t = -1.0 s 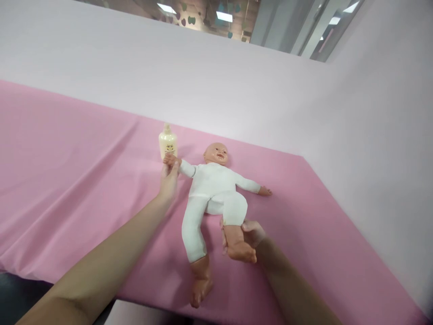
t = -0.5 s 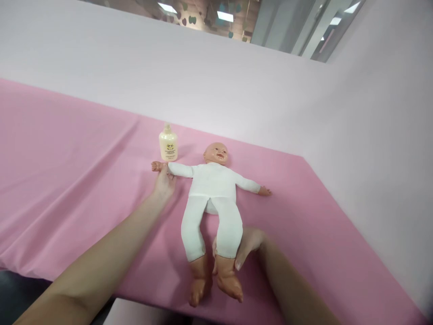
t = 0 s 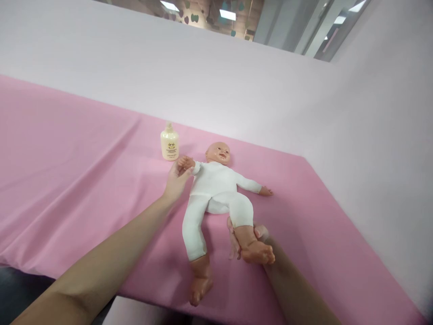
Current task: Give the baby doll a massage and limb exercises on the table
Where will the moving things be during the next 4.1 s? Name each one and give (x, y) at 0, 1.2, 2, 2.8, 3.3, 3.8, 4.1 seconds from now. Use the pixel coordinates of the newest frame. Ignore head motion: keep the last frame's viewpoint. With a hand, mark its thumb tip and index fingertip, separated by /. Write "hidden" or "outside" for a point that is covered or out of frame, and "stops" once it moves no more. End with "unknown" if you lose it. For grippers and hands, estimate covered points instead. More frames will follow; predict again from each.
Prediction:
left hand: (193, 167)/(189, 160) (171, 163)/(173, 162) (199, 172)/(196, 163) (181, 162)/(176, 155) (167, 163)/(169, 163) (199, 173)/(195, 164) (206, 189)/(211, 180)
right hand: (256, 231)/(232, 234) (242, 271)/(220, 260) (248, 209)/(231, 216) (243, 229)/(221, 227) (239, 266)/(217, 255) unknown

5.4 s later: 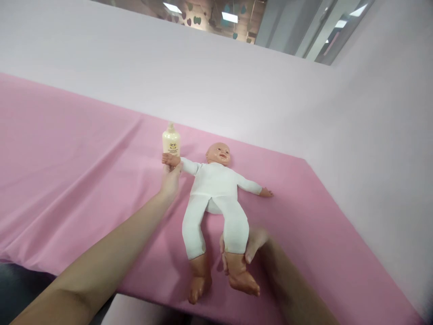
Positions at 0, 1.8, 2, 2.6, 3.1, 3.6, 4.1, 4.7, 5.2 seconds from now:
left hand: (182, 162)/(177, 156) (185, 162)/(179, 154) (191, 167)/(186, 157) (207, 187)/(213, 180) (202, 178)/(201, 167) (174, 161)/(175, 161) (197, 172)/(193, 162) (208, 188)/(214, 181) (180, 159)/(179, 156)
right hand: (252, 266)/(226, 260) (240, 271)/(221, 263) (245, 261)/(225, 256) (241, 199)/(230, 204) (244, 206)/(229, 215) (238, 268)/(223, 262) (248, 225)/(228, 232) (242, 198)/(228, 206) (243, 256)/(222, 252)

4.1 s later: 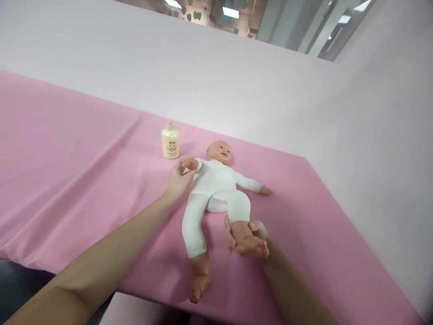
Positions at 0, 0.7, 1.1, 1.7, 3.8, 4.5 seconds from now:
left hand: (196, 170)/(193, 160) (208, 186)/(214, 179) (179, 157)/(178, 153) unknown
right hand: (248, 223)/(228, 230) (242, 197)/(228, 204) (243, 255)/(221, 251) (242, 237)/(221, 228) unknown

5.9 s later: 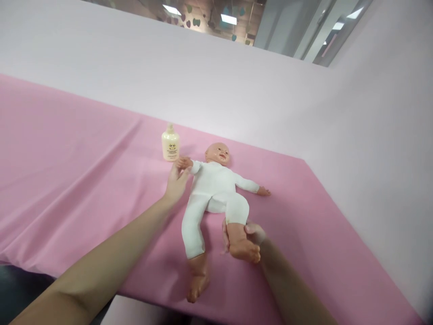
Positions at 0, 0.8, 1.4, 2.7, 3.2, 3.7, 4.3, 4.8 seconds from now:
left hand: (190, 166)/(188, 159) (204, 184)/(209, 174) (164, 160)/(168, 159) (210, 194)/(217, 186) (159, 158)/(170, 156) (164, 159)/(169, 157) (207, 189)/(216, 182) (201, 176)/(204, 167)

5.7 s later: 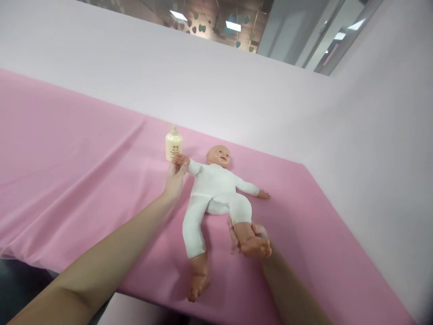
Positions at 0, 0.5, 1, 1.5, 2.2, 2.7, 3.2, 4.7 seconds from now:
left hand: (186, 161)/(185, 157) (209, 191)/(217, 183) (186, 165)/(184, 159) (177, 166)/(180, 163) (205, 180)/(201, 174) (209, 188)/(203, 174) (206, 195)/(204, 179) (204, 193)/(208, 204)
right hand: (241, 215)/(227, 224) (236, 202)/(234, 207) (234, 246)/(216, 238) (226, 263)/(215, 256) (231, 251)/(225, 267) (247, 190)/(238, 189) (265, 183)/(261, 180) (230, 190)/(229, 178)

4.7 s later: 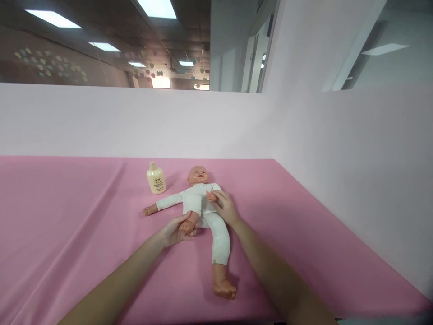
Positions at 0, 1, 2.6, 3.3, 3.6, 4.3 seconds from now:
right hand: (214, 201)/(211, 191) (220, 192)/(225, 181) (235, 188)/(243, 182) (212, 201)/(206, 193) (215, 198)/(213, 187) (239, 189)/(246, 182)

